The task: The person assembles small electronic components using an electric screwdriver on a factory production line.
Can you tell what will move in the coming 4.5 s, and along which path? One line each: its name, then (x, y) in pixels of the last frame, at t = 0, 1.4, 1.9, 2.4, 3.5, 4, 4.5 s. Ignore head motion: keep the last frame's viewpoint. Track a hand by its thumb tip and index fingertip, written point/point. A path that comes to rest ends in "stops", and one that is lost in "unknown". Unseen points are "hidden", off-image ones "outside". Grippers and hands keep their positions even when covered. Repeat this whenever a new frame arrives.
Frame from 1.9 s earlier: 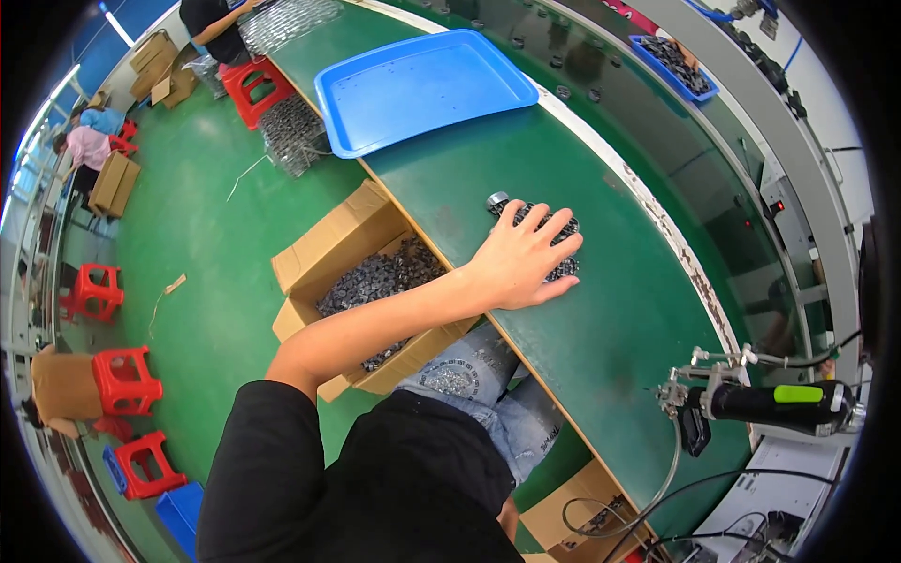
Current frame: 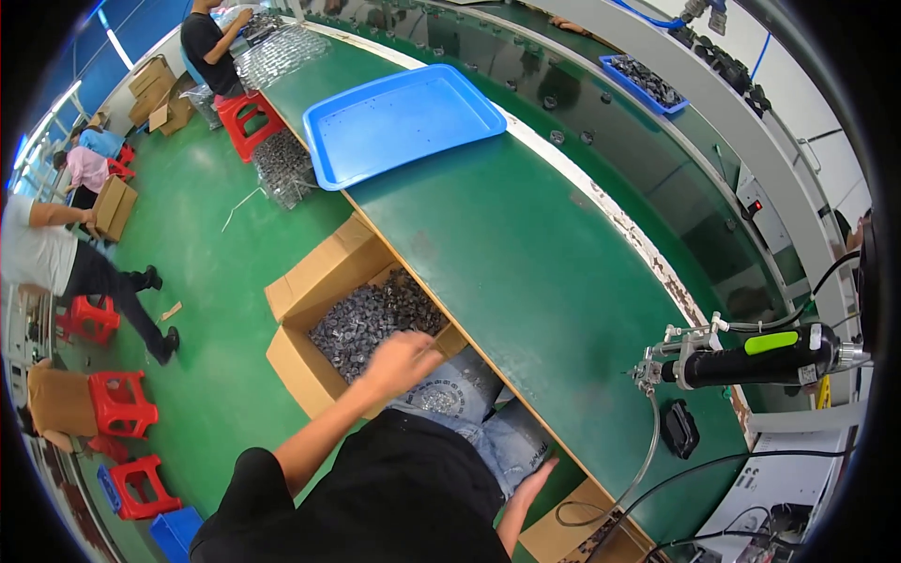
left hand: (440, 358)/(434, 345) (498, 368)/(504, 351) (500, 379)/(521, 398) (515, 388)/(533, 420) (480, 356)/(483, 340) stops
right hand: (554, 468)/(550, 458) (500, 381)/(511, 374) (458, 390)/(486, 362) (451, 482)/(447, 404) (532, 402)/(546, 395) (518, 498)/(538, 488) outside/(735, 486)

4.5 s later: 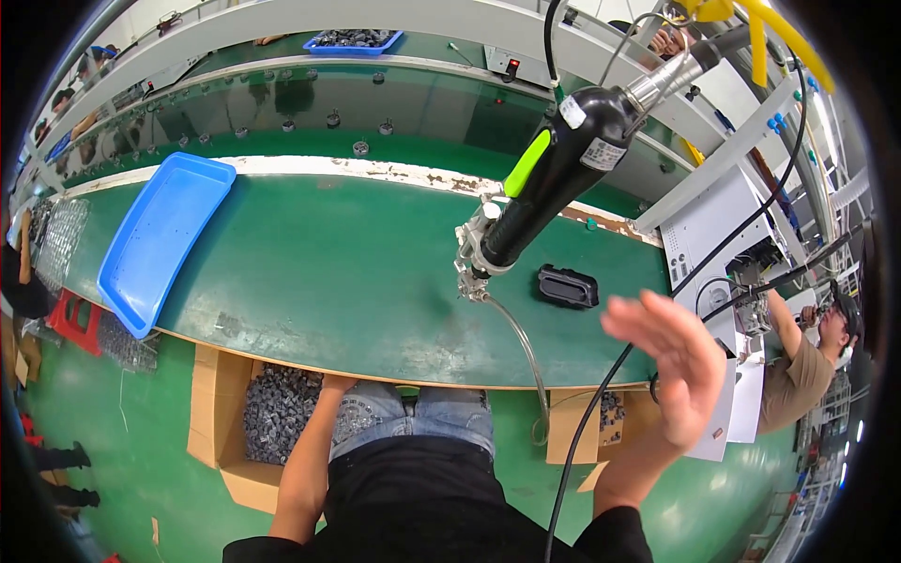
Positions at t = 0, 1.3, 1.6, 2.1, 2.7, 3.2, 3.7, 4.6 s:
black electric screwdriver with green trigger: (552, 176) (562, 125) (616, 126) (614, 130) (614, 147) (561, 164) (549, 165) (546, 167)
small round electronic component: (360, 148) (360, 148) (360, 148) (402, 154) (464, 249) stops
left hand: (362, 363)/(356, 347) (339, 462)/(366, 438) (374, 177)/(364, 157) (407, 158)/(396, 151) (459, 264)/(463, 244) (465, 270)/(466, 254) stops
right hand: (690, 381)/(646, 294) (527, 108)/(499, 104) (617, 102)/(578, 102) (621, 100)/(573, 105) (644, 102)/(589, 105) (578, 105)/(529, 112) (572, 106)/(515, 106) (581, 119)/(521, 120)

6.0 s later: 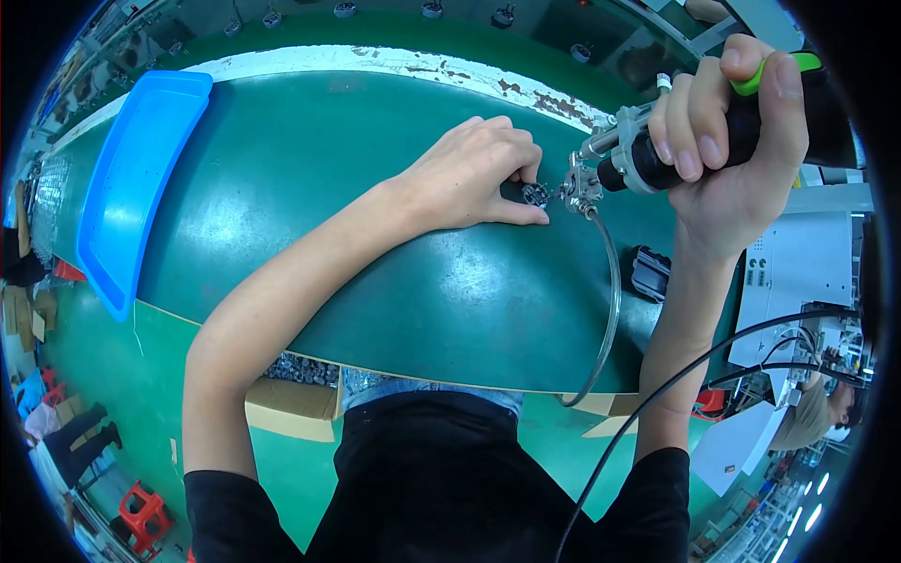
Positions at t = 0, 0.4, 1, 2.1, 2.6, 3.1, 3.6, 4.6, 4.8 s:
black electric screwdriver with green trigger: (725, 134) (717, 131) (712, 112) (781, 121) (789, 165) (739, 130) (724, 128) (759, 148) (754, 142)
small round electronic component: (535, 194) (535, 195) (535, 196) (456, 257) stops
small round electronic component: (432, 10) (432, 10) (432, 10) (482, 12) (582, 214) (565, 212) (566, 212) stops
left hand: (535, 217)/(515, 179) (537, 220)/(515, 183) (535, 216)/(514, 180) (499, 24)/(471, 12) (538, 223)/(547, 196) (532, 224)/(541, 194) (533, 222)/(544, 192) (526, 213)/(520, 176) (529, 215)/(519, 175)
right hand: (792, 84)/(722, 58) (790, 81)/(715, 57) (762, 61)/(693, 51) unknown

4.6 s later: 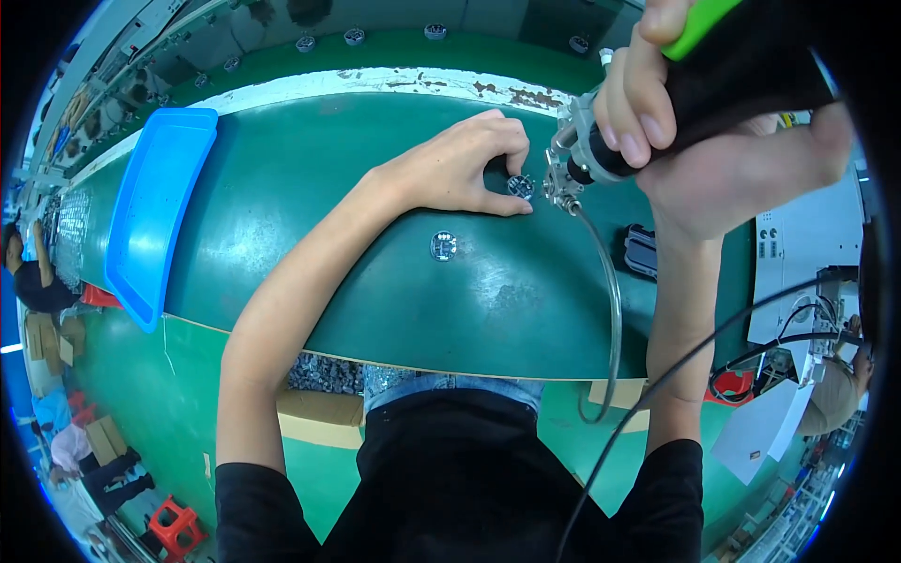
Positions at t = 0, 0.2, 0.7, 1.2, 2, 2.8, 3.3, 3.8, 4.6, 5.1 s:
black electric screwdriver with green trigger: (697, 87) (691, 82) (669, 70) (665, 74) (764, 95) (750, 88) (740, 83) (775, 91) (717, 65) (694, 52)
small round electronic component: (521, 187) (522, 187) (519, 186) (518, 187) (471, 201) (483, 169) (455, 204) (474, 225) stops
small round electronic component: (355, 37) (355, 37) (355, 37) (355, 37) hidden hidden hidden (444, 27) (512, 151) (514, 156)
left hand: (518, 207)/(507, 171) (521, 208)/(506, 170) (524, 208)/(507, 171) (523, 208)/(509, 172) (509, 218)/(501, 188) (527, 201)/(506, 176) (504, 214)/(487, 206) (462, 54)/(444, 41) (514, 206)/(525, 177) (518, 206)/(521, 176)

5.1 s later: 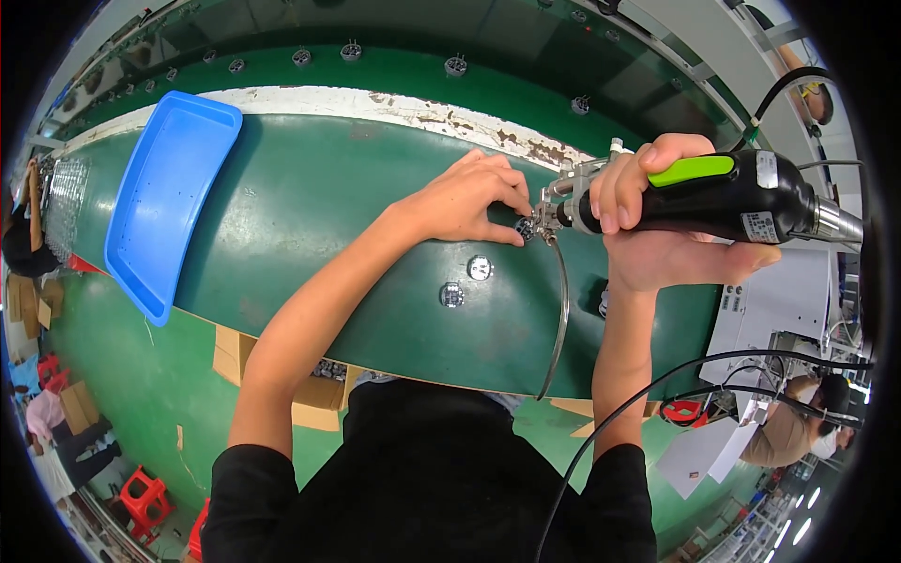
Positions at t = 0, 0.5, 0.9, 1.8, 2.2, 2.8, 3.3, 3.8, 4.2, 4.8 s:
black electric screwdriver with green trigger: (697, 194) (687, 183) (688, 180) (702, 208) (682, 174) (758, 253) (747, 225) (738, 231) (702, 209) (691, 201)
small round electronic component: (527, 228) (522, 226) (521, 227) (514, 223) (512, 225) (473, 270) (460, 270) stops
small round electronic component: (351, 52) (351, 52) (351, 52) (351, 52) (351, 52) (351, 52) (426, 60) (539, 251) (530, 247) (529, 244)
left hand: (516, 246)/(521, 218) (515, 244)/(513, 218) (519, 242)/(513, 211) (518, 240)/(505, 205) (518, 240)/(504, 206) (475, 258)/(483, 215) (436, 68)/(412, 56) (521, 255)/(527, 231) (521, 257)/(519, 231) (522, 257)/(518, 230)
right hand: (789, 272)/(651, 150) (788, 269)/(641, 144) (803, 275)/(655, 135) (792, 291)/(667, 168) (794, 250)/(636, 133) (839, 326)/(762, 208) (827, 282)/(714, 177) (819, 302)/(710, 183) (799, 276)/(661, 166) (792, 264)/(647, 155)

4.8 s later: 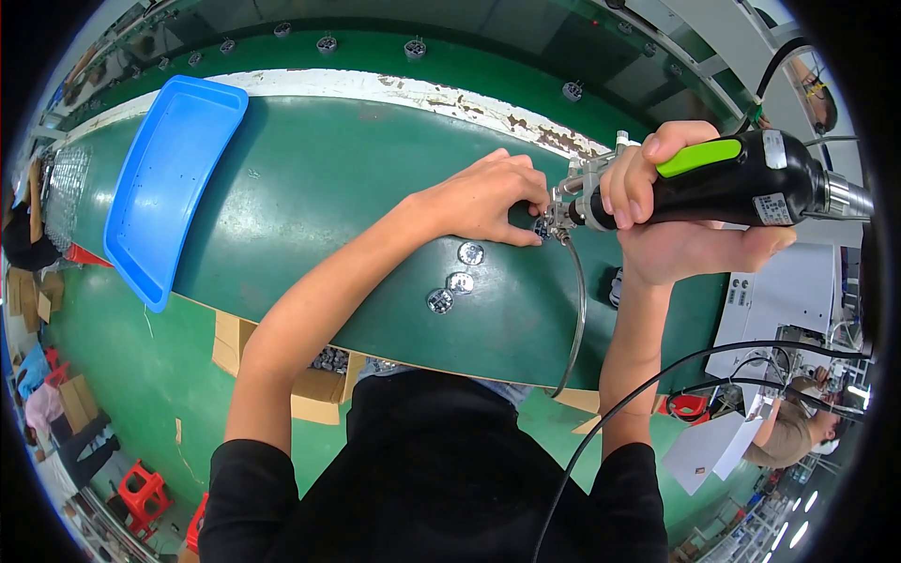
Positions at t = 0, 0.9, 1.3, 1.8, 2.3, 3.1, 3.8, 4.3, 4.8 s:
black electric screwdriver with green trigger: (707, 182) (731, 209) (719, 200) (710, 187) (752, 222) (760, 199) (720, 197) (708, 187) (708, 186)
small round electronic component: (543, 225) (539, 223) (536, 222) (537, 222) (537, 224) (440, 253) stops
small round electronic component: (414, 48) (414, 48) (414, 48) (414, 48) (414, 48) (525, 92) (542, 226) stops
left hand: (532, 244)/(528, 217) (531, 241)/(524, 207) (532, 242)/(522, 208) (532, 241)/(522, 208) (526, 241)/(522, 210) (527, 108)/(519, 85) (532, 247)/(538, 217) stops
right hand: (805, 247)/(662, 136) (817, 291)/(698, 168) (811, 284)/(682, 163) (811, 253)/(665, 144) (840, 299)/(732, 173) (840, 262)/(731, 145) (820, 258)/(690, 162) (811, 248)/(674, 147) (814, 248)/(672, 143)

